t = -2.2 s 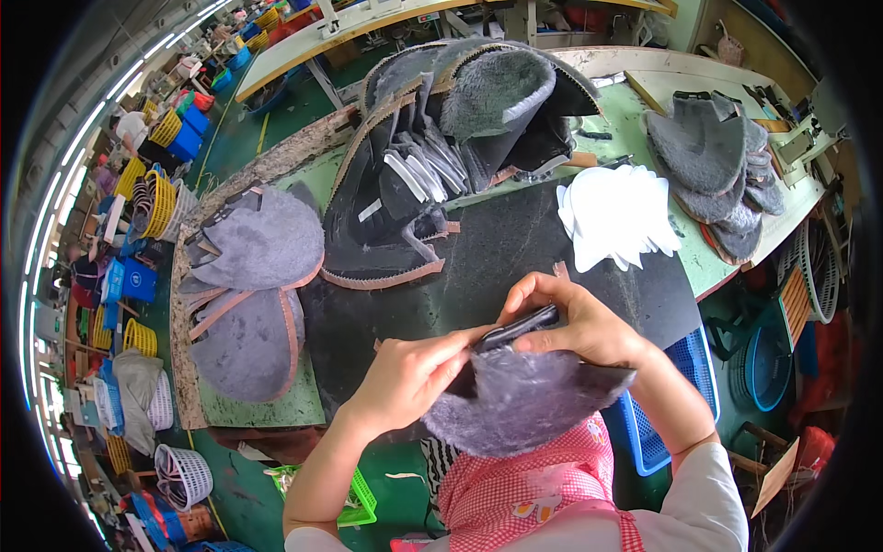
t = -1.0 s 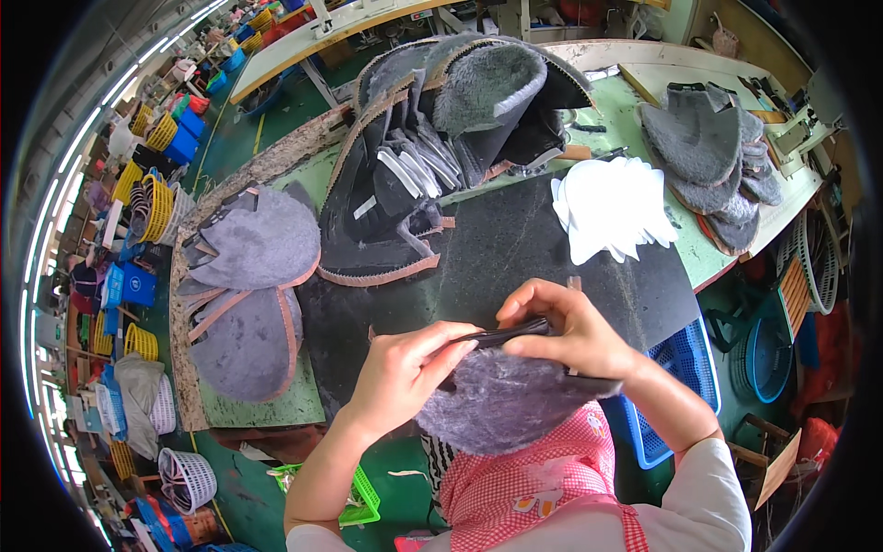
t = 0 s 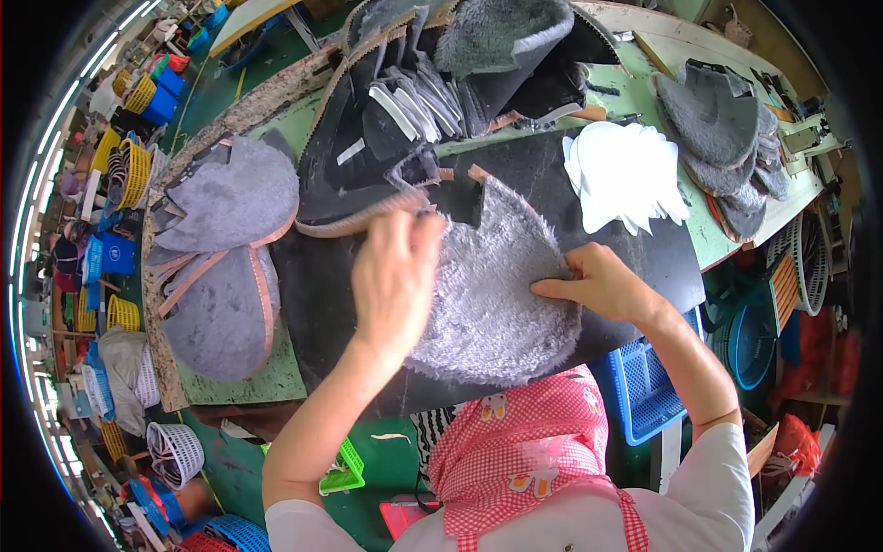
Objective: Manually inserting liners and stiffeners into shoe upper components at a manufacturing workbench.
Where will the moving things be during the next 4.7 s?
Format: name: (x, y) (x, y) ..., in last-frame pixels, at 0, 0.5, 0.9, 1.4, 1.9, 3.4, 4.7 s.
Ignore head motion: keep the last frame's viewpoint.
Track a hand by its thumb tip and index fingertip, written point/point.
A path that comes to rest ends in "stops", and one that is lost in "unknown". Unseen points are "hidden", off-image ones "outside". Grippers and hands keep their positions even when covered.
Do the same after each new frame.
grey fur-lined shoe upper: (494, 293) (486, 312) (217, 203) (241, 198) stops
grey fur-lined shoe upper: (359, 166) (359, 166) (359, 166) (369, 171) (460, 285) (463, 294) (516, 345)
white crescent stiffener: hidden hidden hidden (624, 157) (625, 132) (463, 341) hidden
left hand: (424, 249)/(431, 224) (443, 330)/(423, 272) (170, 208)/(133, 178) (345, 148)/(349, 120) (408, 204)/(376, 153) (422, 261)/(396, 232) (442, 235)/(463, 223)
right hand: (538, 288)/(565, 292) (492, 284)/(506, 247) (603, 195)/(595, 172) (611, 169)/(612, 150) (634, 140)/(631, 148) (500, 232)/(509, 222) (527, 255)/(520, 266)

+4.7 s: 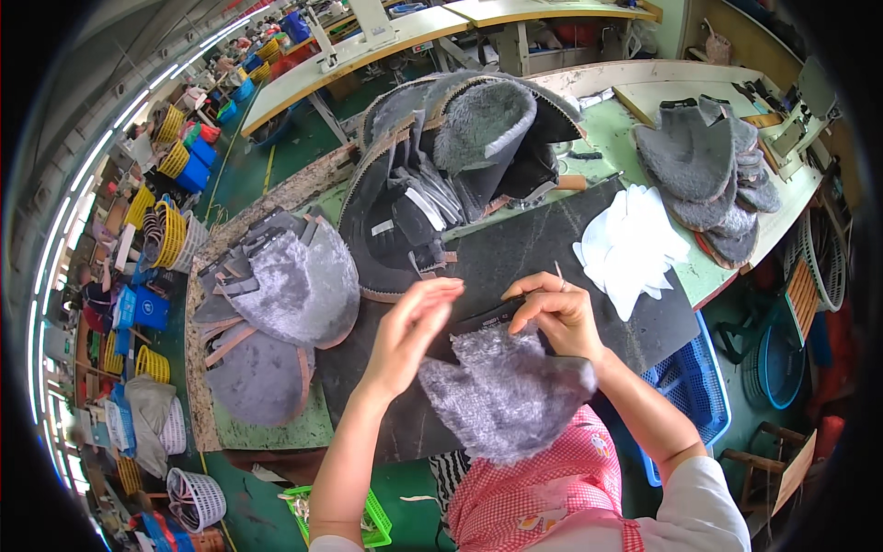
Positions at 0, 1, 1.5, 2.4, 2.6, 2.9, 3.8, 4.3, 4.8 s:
grey fur-lined shoe upper: (504, 386) (499, 365) (497, 357) (287, 274) stops
grey fur-lined shoe upper: (393, 241) (393, 241) (393, 241) (393, 241) (393, 241) (404, 257) (441, 256) (416, 268) (466, 382)
stack of grey shoe uppers: (466, 145) (466, 145) (466, 145) (466, 145) (466, 145) (456, 153) (496, 143) stops
white crescent stiffener: hidden hidden hidden hidden hidden (625, 237) (604, 196) (517, 179) (488, 339)
left hand: (444, 304)/(463, 294) (448, 326)/(451, 331) (496, 377)/(506, 338) (383, 224)/(387, 182) (380, 230)/(373, 221) (369, 227)/(362, 225) (433, 225)/(430, 223) (330, 256)/(301, 249) (422, 342)/(419, 333)
right hand: (521, 316)/(513, 325) (542, 294)/(539, 301) (543, 336)/(566, 316) (626, 270)/(624, 249) (640, 298)/(621, 258) (628, 282)/(617, 258) (614, 230)/(599, 233) (536, 179)/(528, 189) (529, 329)/(527, 333)

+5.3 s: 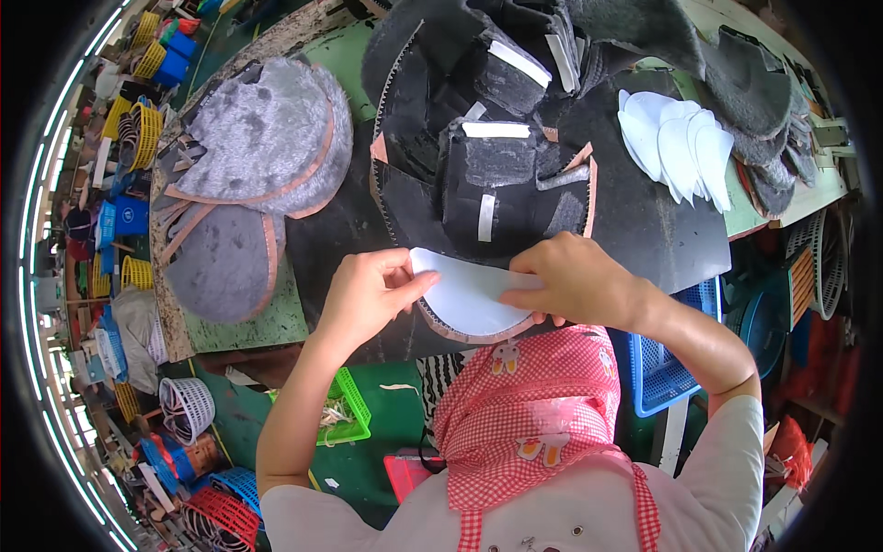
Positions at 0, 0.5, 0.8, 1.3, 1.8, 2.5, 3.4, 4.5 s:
grey fur-lined shoe upper: (486, 221) (486, 219) (497, 238) (498, 249) (509, 277) (536, 302) (529, 327) (486, 254)
white crescent stiffener: (472, 294) (479, 296) (488, 314) (496, 322) hidden hidden hidden hidden
left hand: (434, 279)/(406, 289) (466, 169)/(441, 161) (444, 196)/(449, 179) (452, 220)/(445, 190) (442, 185)/(453, 175) (478, 248)/(483, 222) (512, 281)/(516, 260) (413, 205)/(398, 197)
right hand: (507, 300)/(526, 299) (552, 178)/(546, 165) (557, 183)/(547, 195) (565, 204)/(554, 195) (544, 191)/(534, 204) (555, 230)/(546, 214) (551, 219)/(537, 242) (553, 257)/(559, 279)

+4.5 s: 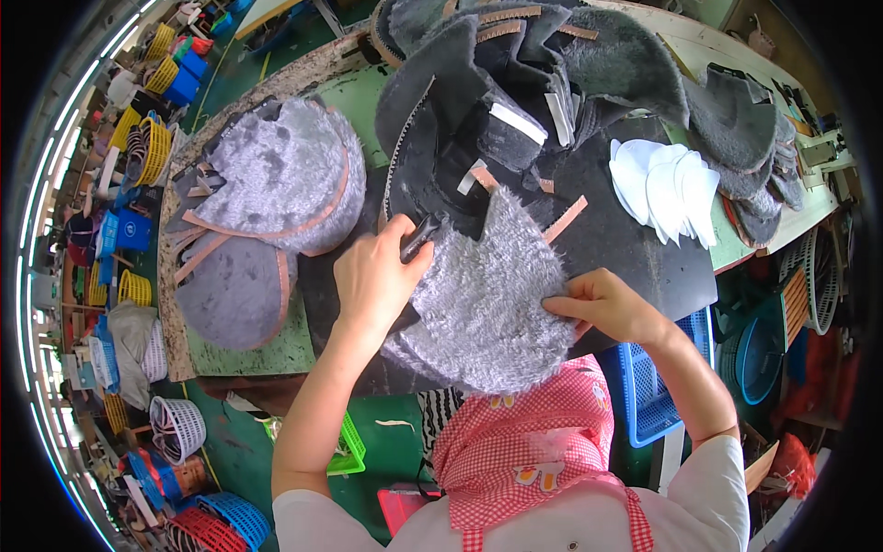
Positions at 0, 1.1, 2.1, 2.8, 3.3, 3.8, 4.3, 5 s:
grey fur-lined shoe upper: (486, 297) (267, 182) stops
grey fur-lined shoe upper: (469, 166) (469, 166) (485, 249) (474, 247) (467, 251) (479, 292) (477, 284) (524, 345)
white crescent stiffener: hidden (678, 184) (701, 192) (474, 317) (467, 321) (484, 360) (498, 351) hidden
left hand: (419, 250)/(405, 242) (212, 182)/(191, 134) (577, 239)/(585, 206) (423, 303)/(415, 314) (447, 203)/(445, 203) (413, 247)/(420, 223) (429, 273)/(441, 266) (483, 302)/(484, 278)
right hand: (547, 298)/(553, 319) (683, 205)/(694, 184) (694, 197)/(700, 183) (518, 310)/(526, 302) (511, 209)/(511, 192) (520, 228)/(506, 233) (525, 227)/(515, 233) (536, 278)/(532, 266)

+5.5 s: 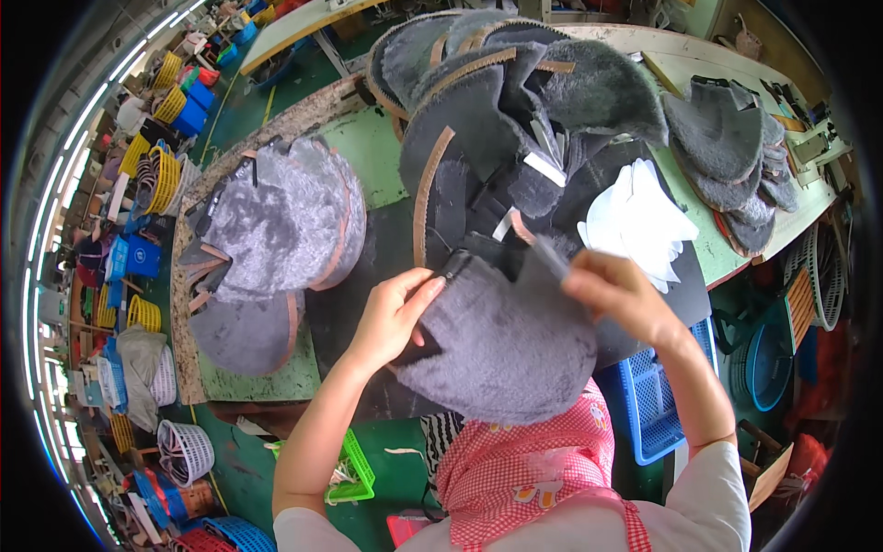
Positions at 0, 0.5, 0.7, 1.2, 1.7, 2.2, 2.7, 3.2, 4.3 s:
grey fur-lined shoe upper: (504, 338) (509, 344) (506, 341) (315, 209) (305, 215) stops
grey fur-lined shoe upper: (499, 214) (499, 214) (499, 214) (499, 214) (470, 180) (486, 300) (490, 291) (488, 296) (513, 364)
white crescent stiffener: hidden hidden hidden (644, 215) (643, 215) (633, 237) (476, 352) (479, 356) hidden
left hand: (447, 285)/(448, 288) (495, 363)/(511, 322) (465, 346)/(454, 297) (331, 187)/(316, 131) (407, 124)/(391, 103) (532, 277)/(537, 276) (433, 326)/(427, 330) (465, 251)/(452, 232) (456, 285)/(475, 265)
right hand: (567, 281)/(566, 284) (550, 316)/(579, 301) (536, 321)/(557, 289) (657, 227)/(668, 199) (661, 214)/(660, 197) (647, 265)/(658, 242) (511, 344)/(521, 346) (537, 253)/(542, 246) (548, 263)/(537, 265)

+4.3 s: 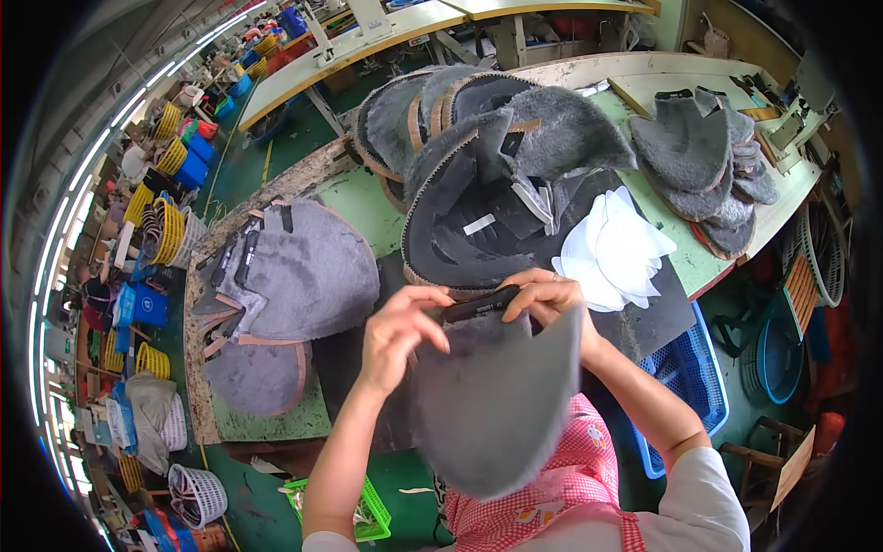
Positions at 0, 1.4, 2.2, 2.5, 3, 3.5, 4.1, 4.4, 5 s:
grey fur-lined shoe upper: (494, 393) (487, 353) (309, 245) stops
grey fur-lined shoe upper: (476, 224) (476, 224) (476, 224) (465, 248) (482, 260) (438, 328) (457, 315) stops
grey fur-lined shoe upper: hidden hidden hidden (500, 162) (484, 151) (513, 215) stops
white crescent stiffener: hidden hidden hidden hidden hidden hidden (687, 205) (578, 297) (483, 366)
left hand: (438, 328)/(453, 309) (470, 364)/(468, 317) (481, 213)/(484, 178) (425, 200)/(418, 189) (468, 228)/(471, 217) (400, 285)/(375, 262) (543, 330)/(549, 309) (530, 278)/(547, 303) (433, 361)/(441, 363)
right hand: (521, 299)/(511, 302) (524, 334)/(540, 287) (612, 283)/(625, 238) (633, 269)/(632, 254) (529, 175)/(529, 148) (594, 228)/(614, 197) (687, 212)/(689, 203) (597, 306)/(599, 284) (526, 342)/(531, 335)

